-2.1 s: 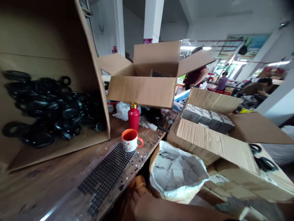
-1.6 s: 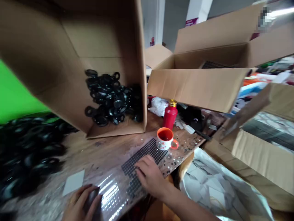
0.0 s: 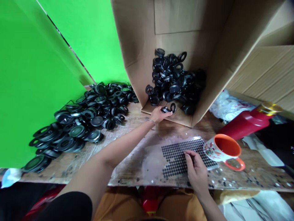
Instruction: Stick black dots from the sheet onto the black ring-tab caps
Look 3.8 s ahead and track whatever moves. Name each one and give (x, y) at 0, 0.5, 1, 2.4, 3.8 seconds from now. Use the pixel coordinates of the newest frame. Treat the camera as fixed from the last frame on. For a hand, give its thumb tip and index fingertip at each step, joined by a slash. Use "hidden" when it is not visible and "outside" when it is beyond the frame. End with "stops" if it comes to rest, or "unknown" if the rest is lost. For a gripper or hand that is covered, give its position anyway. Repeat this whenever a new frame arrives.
black ring-tab cap: (168, 109) (133, 160) (128, 182) (140, 180) (138, 178)
left hand: (172, 114)/(167, 110) (130, 155)/(135, 151) (119, 163)/(133, 170) (139, 170)/(139, 167) (131, 159)/(141, 167)
right hand: (188, 157)/(186, 153) (176, 162)/(176, 164) (169, 167)/(168, 171) (168, 164)/(165, 164) (171, 164)/(170, 169)

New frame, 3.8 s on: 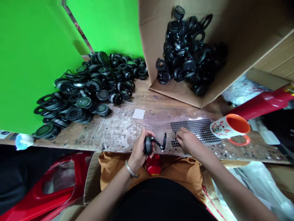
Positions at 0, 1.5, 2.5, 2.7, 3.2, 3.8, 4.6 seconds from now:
black ring-tab cap: (153, 144) (156, 146) (158, 144) (159, 145) (156, 144) (161, 146) (154, 140)
left hand: (146, 128)/(154, 137) (152, 130)/(159, 141) (151, 133)/(157, 141) (153, 135)/(159, 142) (148, 131)/(156, 139) (152, 131)/(163, 137) (137, 125)/(151, 137)
right hand: (178, 137)/(177, 141) (183, 138)/(180, 140) (169, 145)/(167, 147) (168, 145)/(166, 147) (166, 148)/(163, 146) (170, 147)/(171, 131) (177, 139)/(176, 142)

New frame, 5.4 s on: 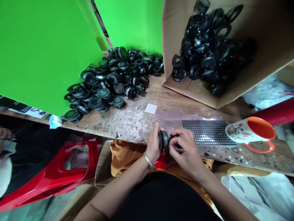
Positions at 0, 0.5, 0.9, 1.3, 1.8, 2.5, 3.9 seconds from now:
black ring-tab cap: (166, 140) (165, 141) (165, 139) (167, 138) (167, 139) (171, 144) (166, 137)
left hand: (157, 124)/(164, 137) (156, 125)/(162, 136) (157, 123)/(160, 135) (159, 124)/(162, 134) (158, 123)/(162, 134) (164, 126)/(168, 138) (159, 121)/(164, 134)
right hand: (172, 144)/(171, 146) (173, 149)/(168, 147) (187, 145)/(185, 142) (188, 138)/(186, 141) (188, 138)/(188, 140) (179, 140)/(179, 143) (179, 143)/(175, 133)

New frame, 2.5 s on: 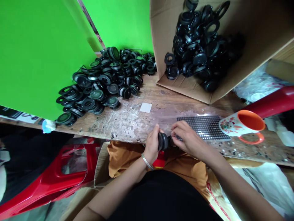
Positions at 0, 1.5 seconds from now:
black ring-tab cap: (165, 142) (160, 135)
left hand: (158, 124)/(163, 136) (152, 119)/(159, 132)
right hand: (173, 137)/(173, 140) (172, 140)/(169, 131)

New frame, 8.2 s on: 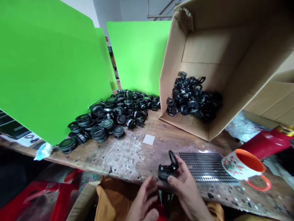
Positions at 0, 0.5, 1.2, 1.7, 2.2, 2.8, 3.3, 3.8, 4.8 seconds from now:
black ring-tab cap: (168, 168) (166, 194) (163, 206) (161, 213) (161, 212) (162, 209) (162, 202) (160, 198) (162, 196)
right hand: (170, 176)/(172, 156) (173, 183)/(170, 167) (185, 181)/(183, 184) (188, 174)/(188, 178) (172, 198)/(173, 204) (168, 209)/(162, 205) (187, 175)/(186, 178) (180, 191)/(179, 192) (190, 187)/(187, 185)

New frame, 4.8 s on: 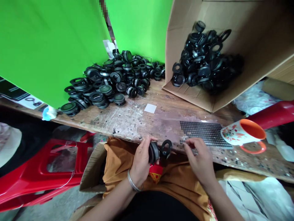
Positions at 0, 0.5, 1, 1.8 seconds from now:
black ring-tab cap: (158, 151) (157, 146) (161, 154) (148, 152)
left hand: (149, 137)/(156, 142) (160, 148)/(155, 139) (155, 154)/(158, 143) (136, 133)/(145, 145)
right hand: (184, 147)/(182, 145) (182, 141)/(181, 143) (182, 141)/(182, 143) (164, 154)/(165, 160)

